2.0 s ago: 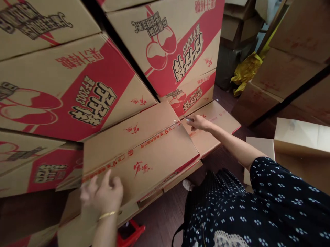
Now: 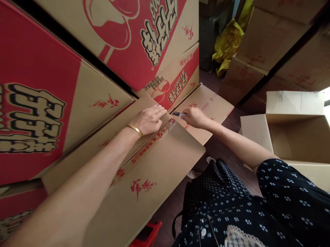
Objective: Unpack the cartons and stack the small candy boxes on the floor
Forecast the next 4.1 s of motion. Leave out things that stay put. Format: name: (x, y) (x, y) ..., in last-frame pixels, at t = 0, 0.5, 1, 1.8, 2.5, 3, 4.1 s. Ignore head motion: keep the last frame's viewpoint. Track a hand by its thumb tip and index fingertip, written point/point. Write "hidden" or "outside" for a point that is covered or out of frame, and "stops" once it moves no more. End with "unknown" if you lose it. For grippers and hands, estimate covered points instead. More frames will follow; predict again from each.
small white utility knife: (178, 115) (176, 114) (174, 114) (192, 134) (145, 152) outside (56, 225)
left hand: (160, 119)/(166, 110) (163, 111)/(164, 114) (162, 109)/(163, 113) (163, 109)/(164, 114) (139, 155)/(158, 156) outside (47, 237)/(66, 218)
right hand: (182, 116)/(182, 118) (178, 114)/(180, 117) (176, 114)/(177, 117) (193, 134)/(194, 138) (137, 152)/(148, 151) (64, 212)/(63, 214) (53, 202)/(55, 197)

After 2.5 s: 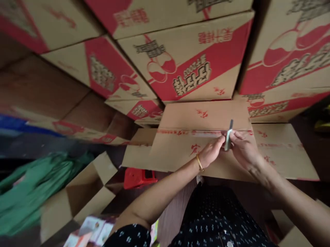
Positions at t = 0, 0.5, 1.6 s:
small white utility knife: (228, 137) (146, 136) (155, 127)
left hand: (226, 135)/(229, 146) (148, 139)/(148, 141) (152, 129)/(158, 128)
right hand: (229, 132)/(227, 137) (166, 126)/(163, 126) (163, 117)/(163, 116)

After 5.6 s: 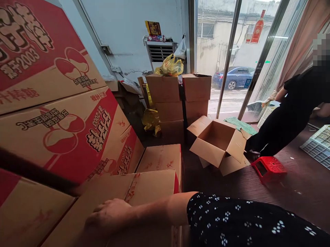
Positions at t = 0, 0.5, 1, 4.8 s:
right hand: (86, 235)/(90, 230) outside outside/(71, 242) unknown

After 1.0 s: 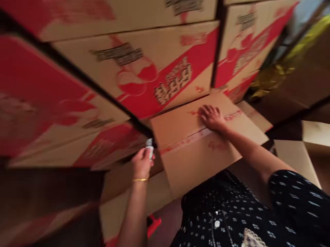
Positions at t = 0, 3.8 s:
left hand: (150, 148)/(152, 154) (205, 126)/(205, 126)

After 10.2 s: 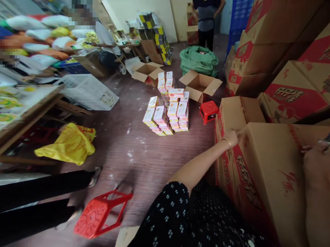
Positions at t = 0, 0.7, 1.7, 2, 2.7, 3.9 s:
small white utility knife: (325, 142) (318, 146) (303, 155) outside hidden (289, 129)
left hand: (239, 134)/(239, 132) (269, 137)/(268, 128) (268, 138)/(266, 129) (270, 138)/(266, 129) (272, 138)/(263, 130) (273, 123)/(267, 123)
right hand: (319, 144)/(314, 143) (315, 146)/(306, 151) (308, 161)/(303, 161) outside unknown

